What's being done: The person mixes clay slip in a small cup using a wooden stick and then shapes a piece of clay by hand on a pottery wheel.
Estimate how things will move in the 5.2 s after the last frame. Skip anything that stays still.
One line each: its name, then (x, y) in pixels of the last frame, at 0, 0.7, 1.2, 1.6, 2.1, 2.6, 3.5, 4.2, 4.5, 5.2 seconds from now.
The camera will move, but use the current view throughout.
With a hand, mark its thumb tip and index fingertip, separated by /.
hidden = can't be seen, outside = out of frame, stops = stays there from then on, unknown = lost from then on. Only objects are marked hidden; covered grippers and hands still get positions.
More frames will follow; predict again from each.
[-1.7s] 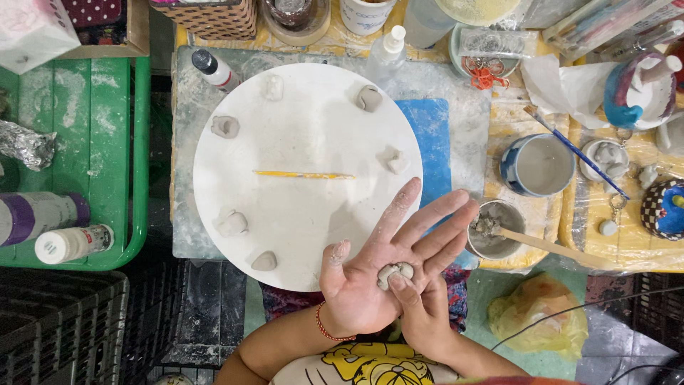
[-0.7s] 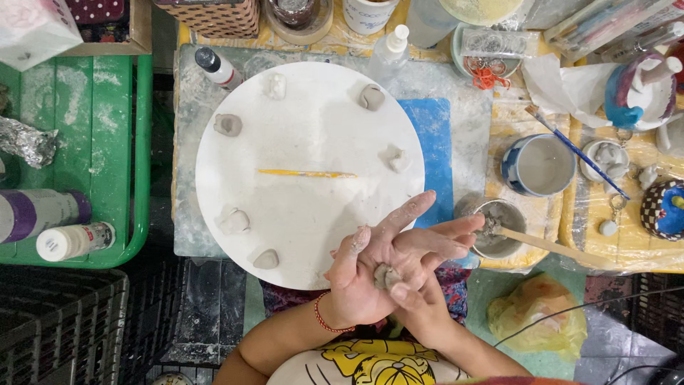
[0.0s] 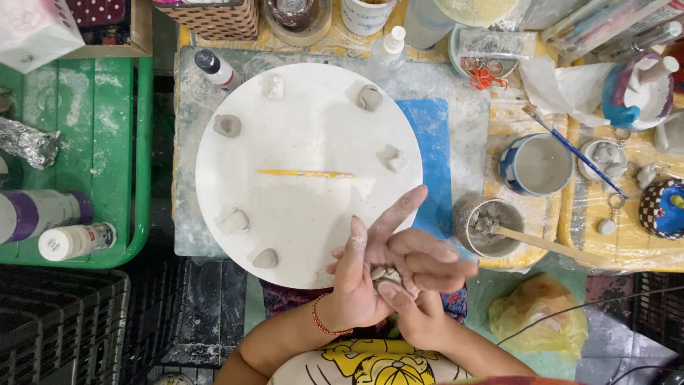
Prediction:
grey clay lump: (386, 278) (388, 282) (385, 291) (379, 288) (381, 280) (386, 288) (392, 274) (392, 273) (387, 268) (400, 280)
left hand: (352, 220)/(422, 194) (310, 239)/(423, 208) (356, 244)/(423, 188) (330, 244)/(431, 194) (367, 244)/(406, 185) (374, 223)/(434, 193) (368, 218)/(427, 200) (341, 212)/(435, 220) (345, 212)/(427, 222) (373, 229)/(437, 270)
right hand: (385, 292)/(375, 254) (389, 287)/(394, 255) (401, 307)/(386, 274) (385, 296)/(375, 257) (383, 286)/(379, 258) (391, 306)/(383, 253) (386, 281)/(385, 238) (384, 294)/(396, 248) (381, 282)/(395, 242) (401, 294)/(396, 252)

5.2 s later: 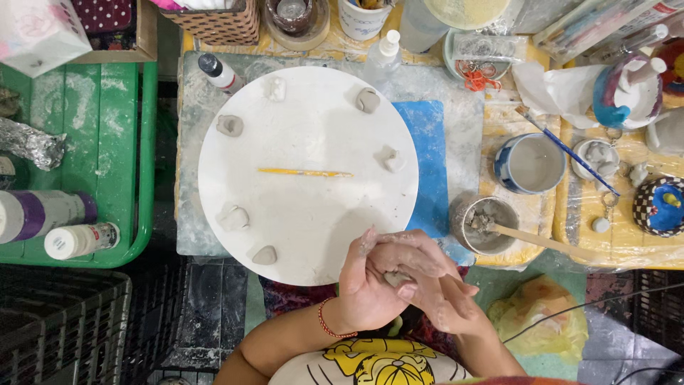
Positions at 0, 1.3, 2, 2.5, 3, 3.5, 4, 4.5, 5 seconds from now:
left hand: (370, 228)/(432, 267) (385, 334)/(363, 202) (302, 308)/(365, 180) (381, 325)/(405, 201) (404, 375)/(407, 211) (377, 316)/(404, 189) (403, 341)/(420, 199) (415, 313)/(459, 209) (451, 197)/(501, 220)
right hand: (397, 292)/(393, 251) (351, 308)/(392, 227) (375, 322)/(425, 214) (362, 348)/(414, 249) (380, 309)/(418, 264) unknown

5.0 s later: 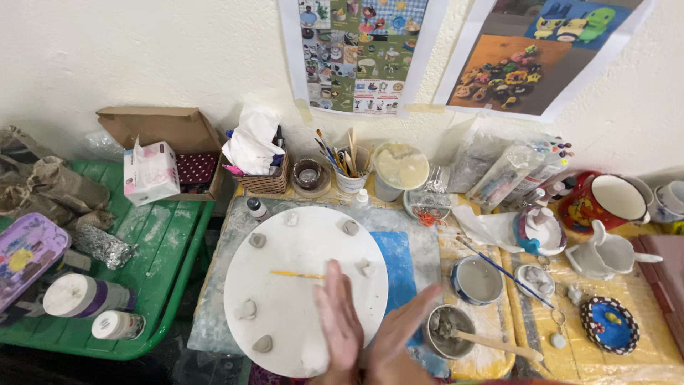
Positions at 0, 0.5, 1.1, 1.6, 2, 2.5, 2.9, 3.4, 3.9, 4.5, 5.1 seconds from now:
grey clay lump: hidden hidden hidden hidden (419, 350) hidden (641, 336) (620, 291) outside outside outside
left hand: (407, 289)/(431, 291) (302, 328)/(345, 267) (326, 294)/(337, 261) (352, 306)/(368, 257) (354, 344)/(394, 202) unknown
right hand: (334, 344)/(375, 277) (361, 336)/(409, 274) (376, 339)/(424, 278) (370, 357)/(426, 287) (436, 344)/(548, 252) unknown

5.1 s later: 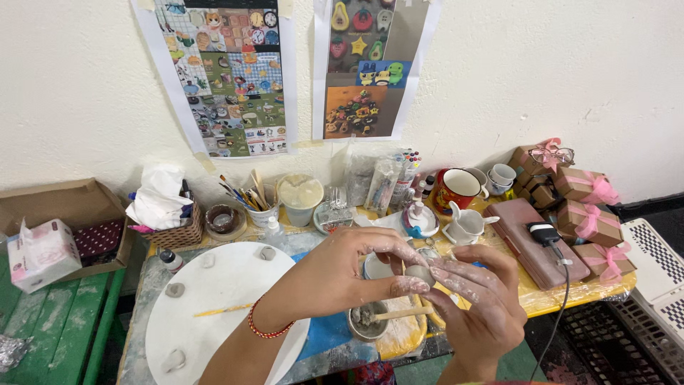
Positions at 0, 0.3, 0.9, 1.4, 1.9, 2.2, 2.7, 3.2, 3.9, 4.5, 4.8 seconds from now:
grey clay lump: (419, 276) (419, 277) (410, 279) (408, 277) (402, 278) (399, 272) (337, 224) (272, 193) (274, 183) (313, 192) (334, 197)
left hand: (414, 291)/(420, 270) (416, 296)/(421, 267) (414, 301)/(412, 273) (406, 292)/(412, 275) (395, 288)/(403, 279) (393, 284)/(401, 276) (345, 238)/(347, 228) (277, 197)/(291, 189) (285, 186)/(301, 186) (357, 203)/(347, 200) (364, 203)/(364, 193)
right hand: (416, 285)/(439, 267) (419, 282)/(440, 269) (409, 286)/(432, 275) (417, 277)/(434, 273) (407, 279)/(426, 270) (411, 272)/(425, 269) (336, 273)/(338, 268) (273, 303)/(276, 295) (295, 316)/(293, 304) (366, 304)/(370, 294) (368, 305)/(370, 292)

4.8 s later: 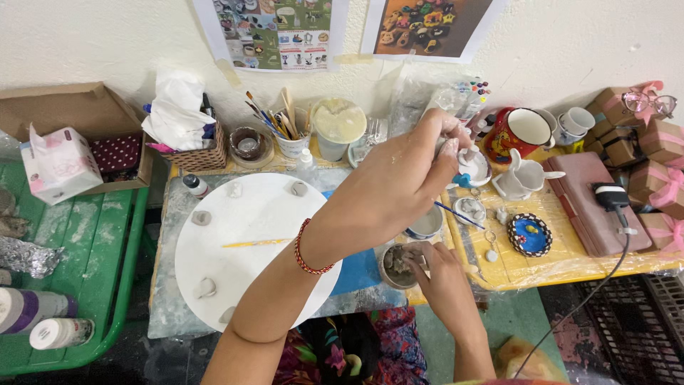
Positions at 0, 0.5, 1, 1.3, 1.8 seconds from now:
grey clay lump: (418, 141) (463, 157) hidden hidden hidden
left hand: (453, 154)/(450, 137) (481, 163)/(481, 148) (509, 223)/(536, 191) (509, 233)/(536, 201) (505, 232)/(528, 200)
right hand: (407, 263)/(410, 249) (415, 258)/(410, 246) (435, 252)/(443, 238) (417, 260)/(416, 247) (403, 267)/(410, 252)

